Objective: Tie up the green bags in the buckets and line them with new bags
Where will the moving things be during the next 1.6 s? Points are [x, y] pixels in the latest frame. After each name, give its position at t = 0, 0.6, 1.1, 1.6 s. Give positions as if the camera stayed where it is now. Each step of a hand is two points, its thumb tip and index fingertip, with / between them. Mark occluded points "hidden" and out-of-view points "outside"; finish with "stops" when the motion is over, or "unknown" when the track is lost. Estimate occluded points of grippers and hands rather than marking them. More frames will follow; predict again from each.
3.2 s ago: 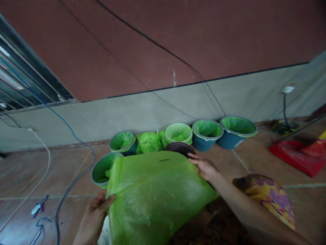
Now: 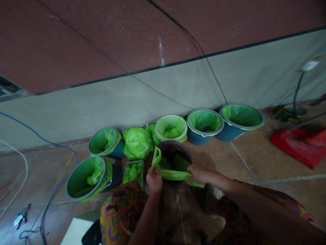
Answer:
green plastic bin liner: [172, 170] [180, 178] [178, 173] [175, 172]
left hand: [159, 169]/[157, 166] [164, 167]/[161, 159] [157, 168]/[157, 166] [152, 168]/[145, 162]
right hand: [190, 183]/[191, 179] [170, 167]/[169, 171] unknown

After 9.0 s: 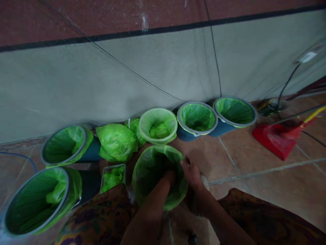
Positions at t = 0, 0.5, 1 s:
right hand: [183, 160]/[184, 156] [175, 153]/[172, 150] [184, 160]/[183, 156]

